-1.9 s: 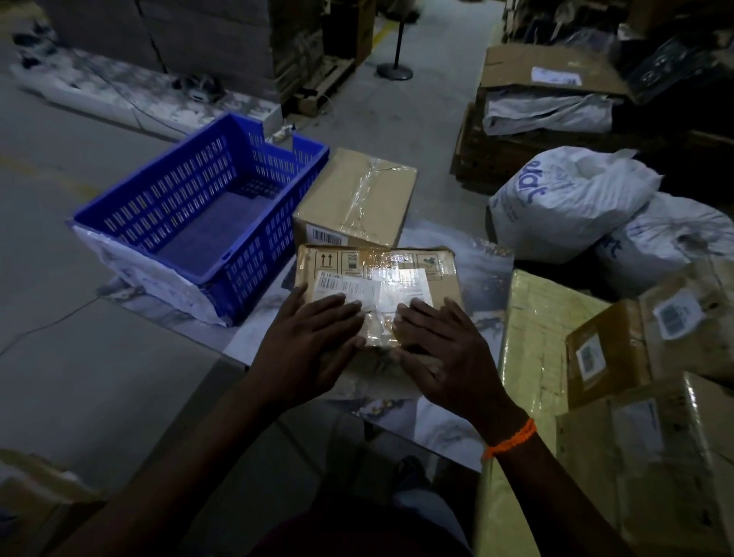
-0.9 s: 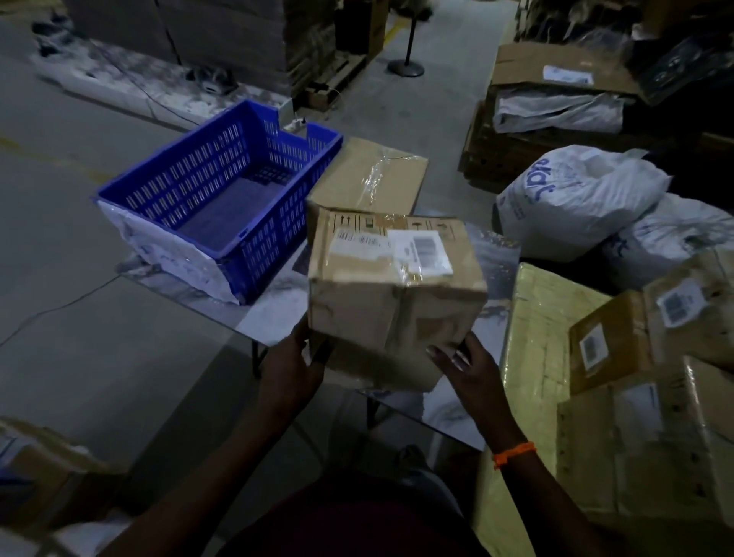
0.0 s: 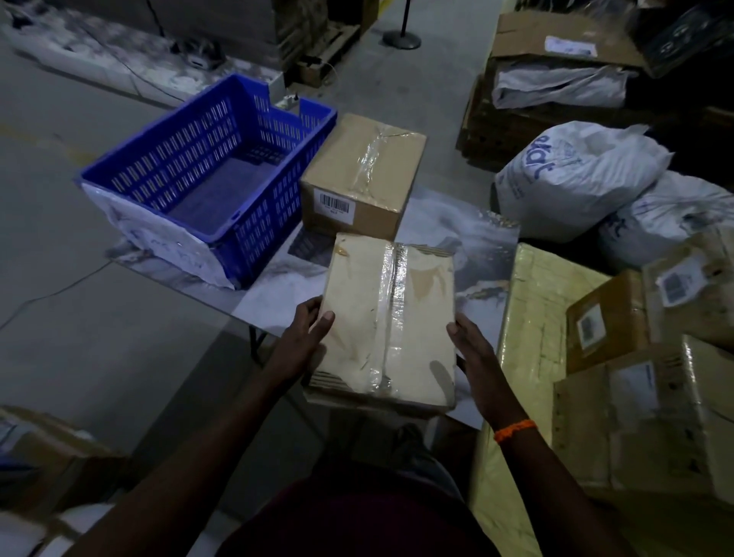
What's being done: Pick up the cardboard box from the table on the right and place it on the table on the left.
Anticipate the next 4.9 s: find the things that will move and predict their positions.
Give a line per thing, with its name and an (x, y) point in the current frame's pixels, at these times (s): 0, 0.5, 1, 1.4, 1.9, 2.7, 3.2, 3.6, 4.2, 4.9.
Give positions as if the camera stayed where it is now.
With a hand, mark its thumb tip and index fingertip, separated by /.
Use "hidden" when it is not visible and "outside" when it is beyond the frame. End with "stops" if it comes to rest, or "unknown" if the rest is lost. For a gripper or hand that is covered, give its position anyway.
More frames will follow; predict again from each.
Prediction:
cardboard box with brown tape: (384, 325) (389, 320) (414, 311) (413, 282) (417, 275) (410, 276) (412, 280) (413, 281) (430, 328) (481, 277)
left hand: (333, 308)/(326, 298) (313, 356)/(325, 347) (324, 269)/(342, 257) (319, 252)/(339, 239) (405, 255)/(398, 210) (387, 299)/(384, 260) (357, 302)/(350, 260) (352, 306)/(344, 290) (407, 320)/(393, 279) (431, 313)/(437, 264)
right hand: (447, 324)/(451, 307) (470, 360)/(459, 348) (519, 276)/(490, 271) (525, 261)/(493, 254) (453, 238)/(465, 205) (434, 294)/(436, 267) (461, 318)/(469, 277) (452, 344)/(469, 310) (467, 343)/(494, 315) (489, 339)/(522, 295)

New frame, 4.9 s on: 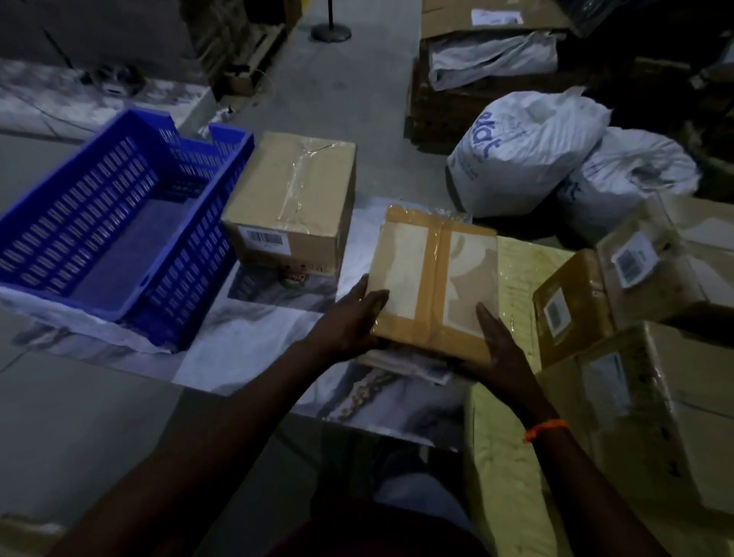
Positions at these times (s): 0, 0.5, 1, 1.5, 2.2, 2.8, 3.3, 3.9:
cardboard box with brown tape: (434, 292) (403, 218) (399, 211) stops
PICO cardboard box with clear tape: (648, 419) (648, 419) (648, 419) (648, 419) (648, 419) (648, 419) (700, 459) (513, 431)
left hand: (384, 347)/(383, 290) (355, 262)/(340, 217) (339, 251)/(337, 227) (331, 249)/(335, 237) (431, 375)/(431, 357) (562, 484)/(573, 457) outside/(655, 423) (494, 510)/(465, 499)
right hand: (449, 364)/(477, 306) (424, 272)/(446, 225) (421, 259)/(440, 214) (420, 256)/(435, 219) (481, 374)/(503, 344) (701, 540)/outside outside outside

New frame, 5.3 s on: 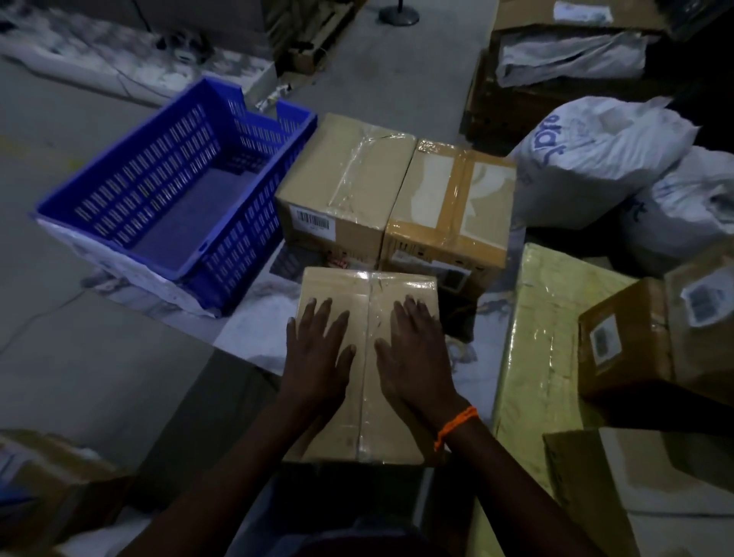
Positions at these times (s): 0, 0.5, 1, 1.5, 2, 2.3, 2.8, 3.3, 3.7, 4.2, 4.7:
PICO cardboard box with clear tape: (366, 365) (353, 368) (360, 298) (364, 310) (379, 313) (374, 314) (380, 317) (344, 348) (366, 347) (363, 349) (358, 344)
left hand: (354, 345)/(344, 308) (335, 323)/(305, 295) (275, 237)/(288, 267) (300, 313)/(304, 315) (332, 308)/(315, 291) (331, 321)/(329, 298) (328, 330)/(326, 298) (229, 379)/(228, 357) (289, 401)/(285, 375) (280, 359)/(269, 333) (237, 308)/(249, 304)
right hand: (379, 339)/(399, 302) (410, 328)/(435, 299) (479, 279)/(468, 268) (474, 320)/(480, 306) (485, 324)/(492, 301) (490, 337)/(493, 311) (478, 344)/(481, 319) (422, 395)/(430, 349) (448, 386)/(432, 383) (409, 335)/(414, 323) (420, 323)/(418, 307)

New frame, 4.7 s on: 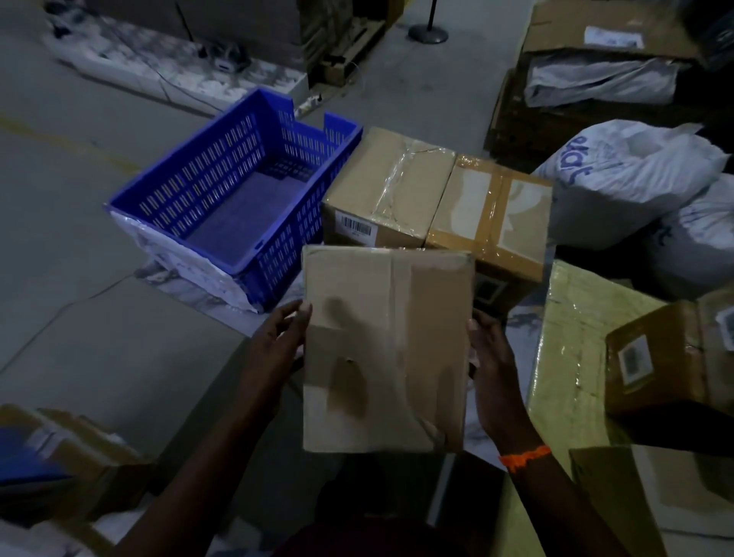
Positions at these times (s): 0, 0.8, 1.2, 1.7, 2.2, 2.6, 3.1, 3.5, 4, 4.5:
PICO cardboard box with clear tape: (388, 348) (400, 327) (400, 335) (389, 343) (380, 360) (377, 362) (359, 333) (344, 338) (373, 337) (331, 337)
left hand: (304, 302)/(310, 299) (296, 306)/(317, 307) (307, 292)/(317, 294) (291, 280)/(310, 280) (319, 376)/(306, 346) (313, 386)/(303, 357) (323, 375)/(303, 355) (303, 329)/(300, 313) (338, 348)/(324, 314) (277, 357)/(285, 324)
right hand: (468, 327)/(464, 312) (487, 363)/(477, 347) (504, 334)/(478, 327) (504, 302)/(469, 297) (457, 360)/(453, 333) (462, 374)/(451, 347) (412, 362)/(402, 330) (377, 375)/(411, 327) (417, 367)/(420, 334) (378, 370)/(395, 348)

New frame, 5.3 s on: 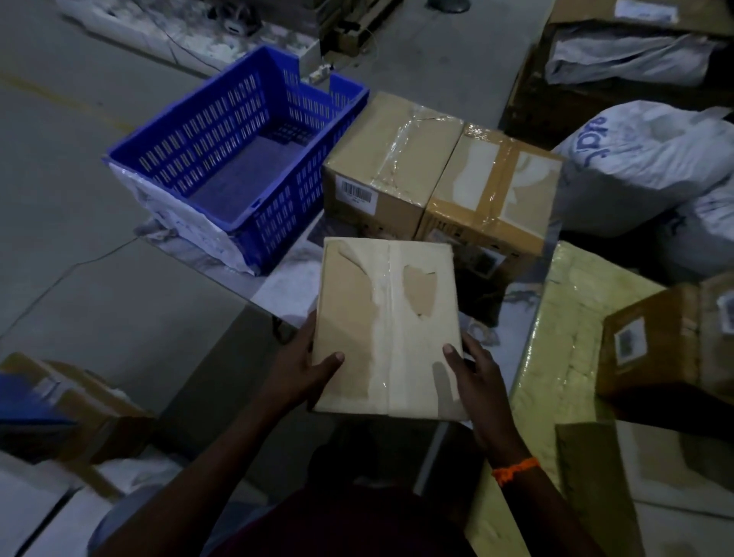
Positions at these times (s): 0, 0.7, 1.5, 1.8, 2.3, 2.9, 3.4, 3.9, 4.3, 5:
PICO cardboard box with clear tape: (388, 327) (348, 307) (377, 299) (378, 299) (378, 296) (376, 297) (381, 286) (430, 312) (424, 320) (419, 317)
left hand: (343, 351)/(321, 307) (292, 304)/(305, 288) (354, 284)/(341, 240) (360, 270)/(354, 238) (372, 328)/(371, 282) (368, 360)/(362, 311) (376, 322)/(356, 274) (407, 353)/(384, 308) (392, 363)/(368, 308) (416, 309)/(406, 266)
right hand: (445, 344)/(452, 328) (360, 336)/(394, 296) (387, 286)/(410, 249) (375, 259)/(382, 229) (379, 304)/(384, 277) (389, 343)/(398, 308) (418, 320)/(445, 289) (471, 335)/(497, 299) (461, 345)/(487, 318) (432, 305)/(456, 274)

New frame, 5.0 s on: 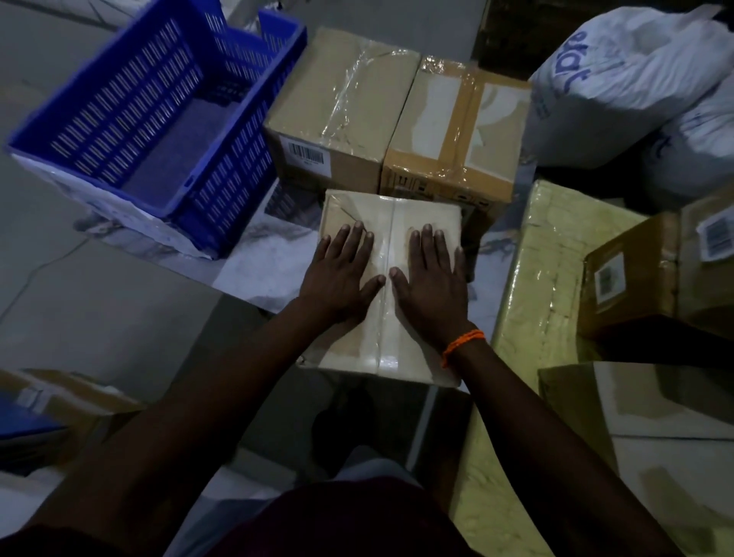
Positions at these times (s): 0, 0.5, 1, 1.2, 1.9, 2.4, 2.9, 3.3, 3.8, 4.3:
PICO cardboard box with clear tape: (385, 285) (386, 285) (385, 284) (373, 278) (371, 271) (409, 279) (379, 274) (381, 272) (379, 273) (375, 274)
left hand: (381, 277)/(366, 232) (361, 343)/(359, 305) (338, 330)/(313, 298) (318, 318)/(309, 294) (371, 336)/(388, 296) (391, 343)/(358, 269) (363, 295)/(350, 241) (372, 249)/(364, 211) (349, 325)/(351, 281) (351, 325)/(315, 273)
right hand: (398, 270)/(420, 234) (386, 338)/(404, 296) (385, 331)/(408, 294) (367, 329)/(388, 292) (423, 315)/(443, 274) (439, 314)/(458, 272) (402, 273)/(425, 227) (387, 235)/(405, 198) (376, 313)/(391, 270) (393, 295)/(436, 253)

